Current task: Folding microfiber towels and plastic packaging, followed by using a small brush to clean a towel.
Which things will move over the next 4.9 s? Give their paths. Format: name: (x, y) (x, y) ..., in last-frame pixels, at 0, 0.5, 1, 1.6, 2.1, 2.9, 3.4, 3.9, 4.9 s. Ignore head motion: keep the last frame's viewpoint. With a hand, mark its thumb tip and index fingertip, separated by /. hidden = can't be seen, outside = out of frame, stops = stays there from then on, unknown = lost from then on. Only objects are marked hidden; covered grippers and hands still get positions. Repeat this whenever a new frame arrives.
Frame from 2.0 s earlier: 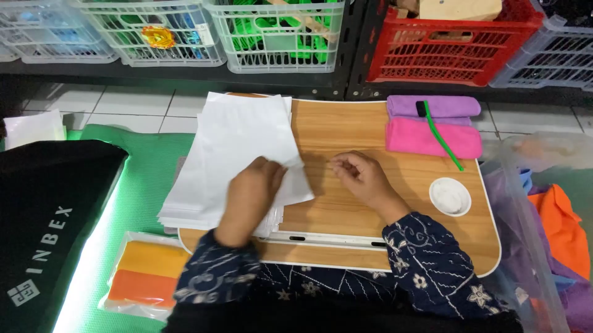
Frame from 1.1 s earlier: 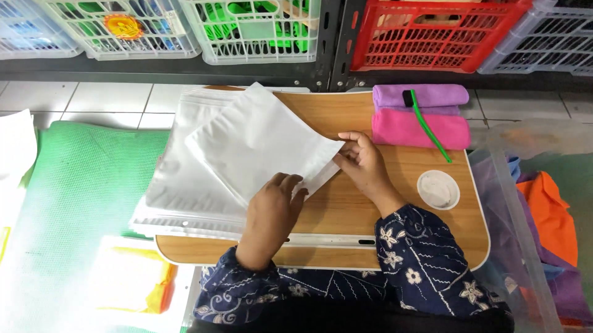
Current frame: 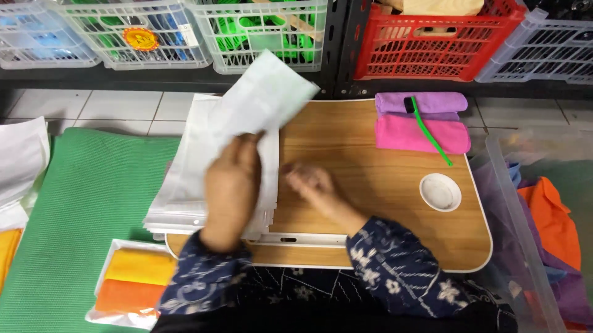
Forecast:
white plastic zip pouch: (259, 104) (284, 133) (288, 129) (296, 131) (296, 131) (296, 131) (296, 131) (297, 129) (285, 126)
pink microfiber towel: (422, 134) (422, 134) (422, 134) (419, 135) (415, 137) (398, 132) (415, 142) (402, 150) (387, 166)
small green brush: (426, 131) (426, 131) (426, 131) (423, 119) (448, 113) (432, 157) stops
left hand: (250, 147)/(260, 132) (327, 181)/(322, 168) (329, 184)/(325, 171) (389, 127)/(372, 120) (391, 139)/(383, 128) (392, 170)/(386, 171) (409, 189)/(403, 166) (376, 156)/(366, 139) (323, 166)/(324, 162)
right hand: (290, 177)/(289, 174) (348, 155)/(345, 152) (401, 135)/(402, 128) (426, 142)/(424, 128) (445, 140)/(448, 120) (437, 124)/(416, 106) (428, 132)/(432, 115) (413, 128)/(411, 116) (386, 142)/(395, 128)

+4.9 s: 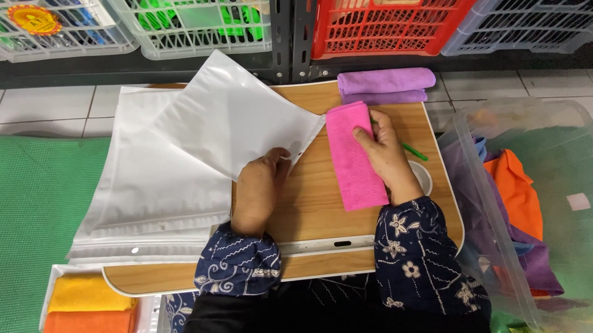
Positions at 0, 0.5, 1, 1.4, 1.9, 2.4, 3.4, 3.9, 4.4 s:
white plastic zip pouch: (237, 118) (234, 119) (240, 118) (245, 117) (250, 113) stops
left hand: (284, 163)/(286, 158) (292, 169)/(294, 159) (289, 168)/(287, 162) (287, 177)/(284, 164) (291, 180)/(286, 177) (289, 180)/(287, 169) (283, 180)/(284, 165) (286, 184)/(288, 175) (291, 178)/(291, 174)
right hand: (352, 129)/(361, 113) (358, 131)/(371, 108) (311, 180)/(298, 173) (301, 180)/(292, 172) (303, 186)/(294, 179) (305, 193)/(292, 181) (307, 196)/(292, 184) (308, 189)/(301, 176) (311, 192)/(306, 176)

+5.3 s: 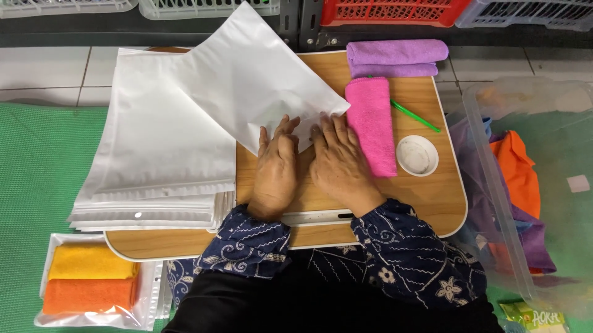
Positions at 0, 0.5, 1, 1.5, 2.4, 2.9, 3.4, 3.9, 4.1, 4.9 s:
white plastic zip pouch: (258, 80) (259, 85) (261, 85) (266, 85) (278, 83) (294, 89) (316, 80) (321, 92) (315, 92) (318, 109)
pink microfiber towel: (372, 125) (372, 125) (372, 125) (372, 125) (381, 127) (395, 187) (363, 201) (361, 194) (346, 178) (337, 172)
left hand: (299, 145)/(299, 145) (295, 146)/(296, 146) (302, 150)/(298, 146) (292, 148)/(294, 147) (300, 156)/(306, 151) (304, 160)/(316, 136) (326, 170)/(342, 148) (328, 183)/(349, 159) (328, 185)/(349, 159) (333, 191)/(354, 168)
right hand: (318, 162)/(315, 129) (318, 162)/(319, 127) (313, 165)/(304, 138) (302, 174)/(301, 166) (386, 116)/(391, 112) (394, 173)/(408, 128) (363, 182)/(352, 148) (365, 184)/(367, 156) (355, 175)/(352, 154) (356, 230)/(342, 199)

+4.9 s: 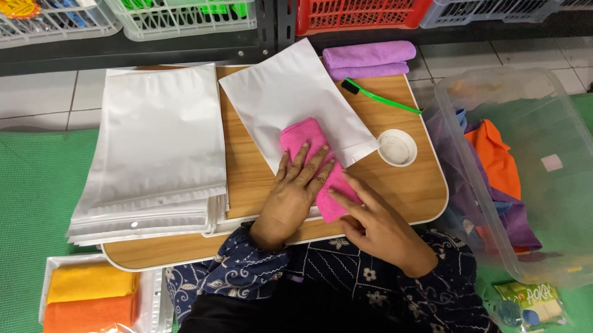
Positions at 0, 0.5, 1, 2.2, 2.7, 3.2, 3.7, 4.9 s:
white plastic zip pouch: (296, 111) (294, 107) (296, 111) (296, 124) (293, 130) (292, 126) (292, 122) (293, 119)
pink microfiber towel: (320, 168) (313, 161) (314, 160) (265, 117) stops
purple microfiber towel: (369, 59) (369, 59) (369, 59) (369, 59) (369, 59) (369, 59) (367, 58) (324, 85)
left hand: (317, 187)/(335, 163) (317, 183)/(336, 155) (318, 182)/(340, 154) (306, 208)/(336, 168) (305, 195)/(332, 165) (303, 196)/(327, 175) (316, 193)/(318, 187) (338, 115)/(316, 82)
right hand: (342, 221)/(325, 192) (347, 201)/(326, 179) (343, 204)/(328, 180) (284, 165)/(273, 129) (285, 172)/(280, 145) (381, 132)/(372, 123) (365, 78)/(357, 61) (358, 83)/(363, 61)

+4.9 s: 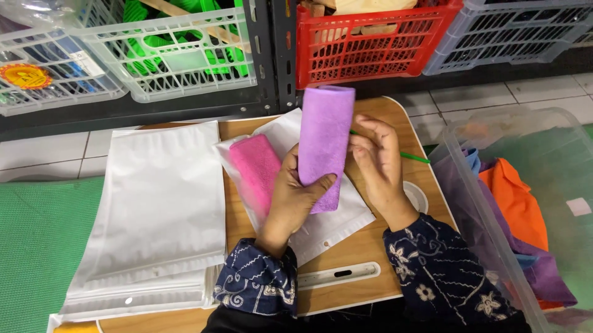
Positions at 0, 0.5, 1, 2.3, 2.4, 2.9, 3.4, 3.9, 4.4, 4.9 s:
white plastic zip pouch: (292, 185) (292, 185) (292, 185) (294, 182) (294, 184) (295, 191) (297, 194) (301, 199) (304, 198) (308, 198)
purple microfiber towel: (324, 148) (342, 162) (328, 176) (385, 194) (393, 213) (377, 274) (376, 278) (375, 302) (375, 290) (359, 255)
left hand: (341, 176)/(317, 141) (347, 178)/(325, 141) (334, 178)/(301, 142) (325, 253)/(330, 220) (323, 249)/(330, 220) (313, 244)/(325, 209) (316, 245)/(330, 211) (317, 247)/(336, 214) (321, 248)/(338, 217) (333, 259)/(351, 230)
right hand: (360, 147)/(363, 123) (353, 159)/(361, 153) (338, 179)/(349, 169) (392, 185)/(382, 176) (401, 205)/(389, 196) (386, 260)/(368, 244) (379, 255)/(373, 229) (371, 277)/(350, 255) (376, 269)/(357, 234) (369, 247)/(373, 238)

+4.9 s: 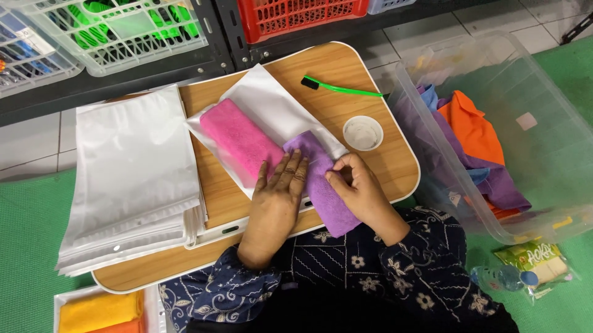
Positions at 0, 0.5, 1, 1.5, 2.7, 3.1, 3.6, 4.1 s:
white plastic zip pouch: (264, 134) (263, 140) (262, 145) (260, 144) (263, 138) (253, 139) stops
pink microfiber towel: (241, 141) (241, 141) (241, 141) (241, 141) (241, 141) (224, 125) (229, 127) (229, 127)
purple microfiber towel: (322, 183) (313, 173) (301, 160) (284, 140) (269, 115) (267, 119) (266, 118) (276, 133)
left hand: (296, 187)/(308, 157) (298, 190)/(308, 165) (321, 174)/(327, 154) (321, 176)/(329, 157) (307, 180)/(316, 166) (263, 130)/(252, 104) (266, 141)/(256, 111) (268, 137)/(256, 113)
right hand: (331, 176)/(335, 168) (334, 171)/(334, 164) (334, 208)/(322, 194) (323, 199)/(324, 194) (304, 202)/(307, 194) (309, 149)/(294, 139) (265, 140)/(262, 115) (244, 111)/(239, 96)

